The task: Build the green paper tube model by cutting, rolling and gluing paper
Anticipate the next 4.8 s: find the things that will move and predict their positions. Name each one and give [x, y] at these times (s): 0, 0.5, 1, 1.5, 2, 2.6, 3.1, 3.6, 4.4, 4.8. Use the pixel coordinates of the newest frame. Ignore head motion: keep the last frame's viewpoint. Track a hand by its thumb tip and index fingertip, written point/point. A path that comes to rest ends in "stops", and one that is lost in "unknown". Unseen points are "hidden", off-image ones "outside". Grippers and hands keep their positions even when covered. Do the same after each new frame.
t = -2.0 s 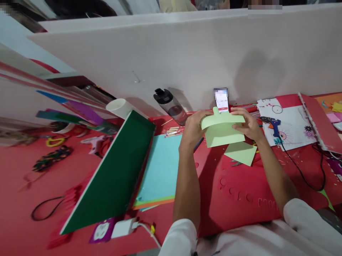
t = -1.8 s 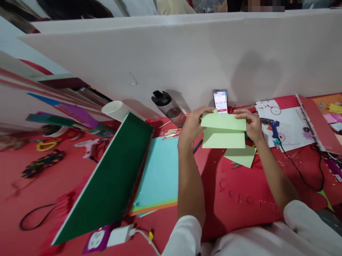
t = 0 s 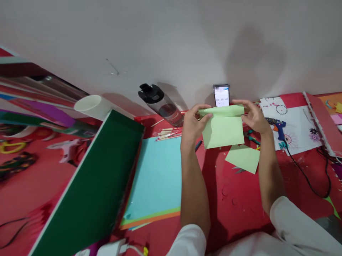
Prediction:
large light green paper sheet: [223, 127] [226, 127] [224, 126] [225, 119] [222, 112] [217, 114] [218, 112] stops
left hand: [213, 114]/[212, 109] [218, 118]/[215, 110] [217, 114]/[215, 111] [217, 113]/[213, 104] [215, 113]/[211, 108] [213, 114]/[210, 108] [214, 116]/[209, 105] [213, 116]/[209, 105] [213, 115]/[207, 104] [216, 111]/[206, 99]
right hand: [240, 118]/[233, 105] [240, 114]/[234, 112] [241, 116]/[235, 115] [233, 113]/[232, 108] [233, 109]/[231, 103] [228, 121]/[230, 115] [231, 117]/[222, 109] [224, 118]/[218, 104] stops

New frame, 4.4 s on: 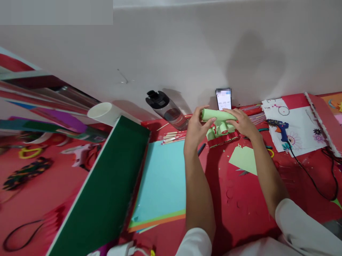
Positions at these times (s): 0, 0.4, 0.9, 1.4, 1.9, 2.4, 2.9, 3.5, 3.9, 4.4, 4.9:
large light green paper sheet: [218, 115] [219, 114] [222, 113] [223, 114] [225, 116] [226, 119] [228, 130] [228, 134] [233, 133] [231, 134] [230, 136]
left hand: [216, 118]/[210, 107] [219, 114]/[209, 103] [227, 117]/[216, 107] [225, 115]/[217, 106] [230, 122]/[225, 111] [231, 126]/[226, 121] [220, 121]/[214, 104] [217, 125]/[216, 118] [209, 121]/[215, 116] [215, 125]/[215, 123] [215, 126]/[216, 124]
right hand: [227, 120]/[220, 109] [227, 120]/[221, 110] [227, 124]/[221, 103] [234, 120]/[225, 102] [230, 119]/[227, 104] [233, 115]/[229, 99] [228, 125]/[224, 113] [233, 126]/[228, 117] [239, 124]/[236, 117] [256, 115]/[241, 116] [243, 124]/[240, 122]

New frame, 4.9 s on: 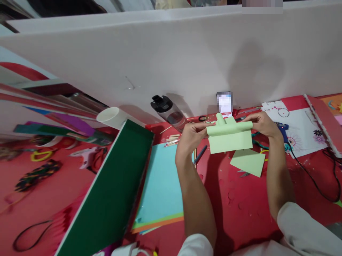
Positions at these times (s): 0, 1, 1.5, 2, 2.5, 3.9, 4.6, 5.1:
large light green paper sheet: [230, 137] [232, 137] [235, 137] [239, 128] [233, 128] [230, 143] [221, 137] [221, 136]
left hand: [216, 128]/[217, 126] [212, 128]/[218, 126] [216, 126]/[221, 132] [216, 123]/[219, 121] [214, 123]/[216, 121] [218, 134]/[220, 136] [206, 127]/[212, 123] [204, 127]/[212, 123]
right hand: [243, 126]/[240, 124] [244, 126]/[240, 125] [245, 126]/[244, 125] [250, 122]/[248, 120] [245, 124]/[241, 122] [247, 128]/[240, 123] [236, 125]/[231, 122] [232, 126]/[226, 122]

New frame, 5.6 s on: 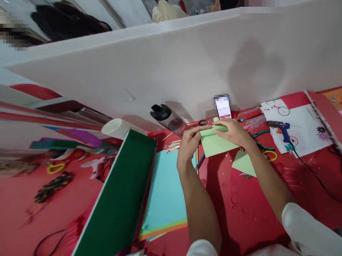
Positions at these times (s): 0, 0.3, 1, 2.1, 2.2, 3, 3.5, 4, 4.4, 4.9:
large light green paper sheet: [216, 142] [214, 143] [214, 143] [208, 139] [207, 138] [226, 166] [230, 188] [225, 189] [228, 190] [228, 190]
dark blue pen: [201, 161] [201, 161] [201, 161] [201, 161] [201, 161] [201, 161] [201, 161] [203, 157] [202, 153] [208, 153]
left hand: [202, 134]/[211, 128] [201, 134]/[210, 128] [210, 132]/[209, 128] [205, 126]/[205, 122] [202, 125]/[201, 121] [207, 156]/[203, 150] [190, 183]/[191, 167] [199, 164]/[197, 158] [195, 164]/[199, 158] [209, 161]/[211, 159]
right hand: [215, 131]/[210, 126] [211, 132]/[208, 126] [211, 131]/[208, 128] [219, 133]/[210, 116] [230, 124]/[226, 109] [229, 165]/[232, 160] [244, 177]/[243, 172] [242, 158]/[236, 162] [233, 158]/[229, 162] [227, 154]/[223, 156]

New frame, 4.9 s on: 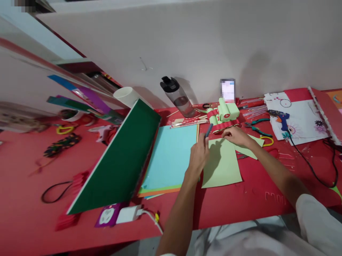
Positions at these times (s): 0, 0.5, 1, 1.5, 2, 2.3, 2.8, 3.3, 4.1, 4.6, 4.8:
dark blue pen: [208, 132] [225, 136] [234, 132] [233, 133] [233, 134] [233, 134] [234, 132] [235, 127] [228, 137] stops
left hand: [208, 138]/[210, 138] [222, 141]/[222, 142] [222, 147]/[224, 147] [221, 148]/[224, 148] [221, 148]/[223, 148] [221, 148]/[223, 148] [221, 148]/[223, 147] [207, 143]/[207, 133] [218, 147]/[220, 139] [218, 147]/[222, 139] [220, 147]/[224, 141]
right hand: [226, 137]/[221, 138] [223, 139]/[219, 134] [227, 130]/[234, 131] [227, 134]/[230, 136] [228, 135]/[230, 136] [227, 135]/[230, 137] [228, 134]/[230, 136] [229, 128]/[233, 129] [224, 139]/[224, 139] [225, 137]/[226, 138] [224, 143]/[224, 142]

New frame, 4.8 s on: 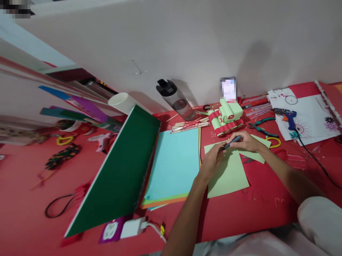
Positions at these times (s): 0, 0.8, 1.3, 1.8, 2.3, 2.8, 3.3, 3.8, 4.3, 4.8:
large light green paper sheet: [228, 171] [228, 171] [228, 171] [226, 164] [218, 142] [223, 131] [227, 106] [265, 84] [259, 89] [228, 85]
dark blue pen: [233, 141] [195, 137] [198, 140] [203, 138] hidden hidden hidden [208, 146] hidden hidden
left hand: [225, 151]/[228, 144] [194, 141]/[196, 143] [198, 145]/[198, 142] [202, 143]/[206, 139] [196, 139]/[195, 140] [213, 144]/[207, 144] [217, 126]/[212, 127] [240, 111]/[232, 99] [236, 109]/[236, 108] [221, 93]/[220, 101]
right hand: [229, 147]/[228, 145] [229, 147]/[228, 138] [231, 151]/[235, 142] [230, 145]/[231, 142] [231, 144]/[228, 137] [240, 121]/[241, 119] [257, 109]/[255, 102] [256, 108]/[255, 103] [260, 110]/[258, 96] [242, 96]/[242, 95]

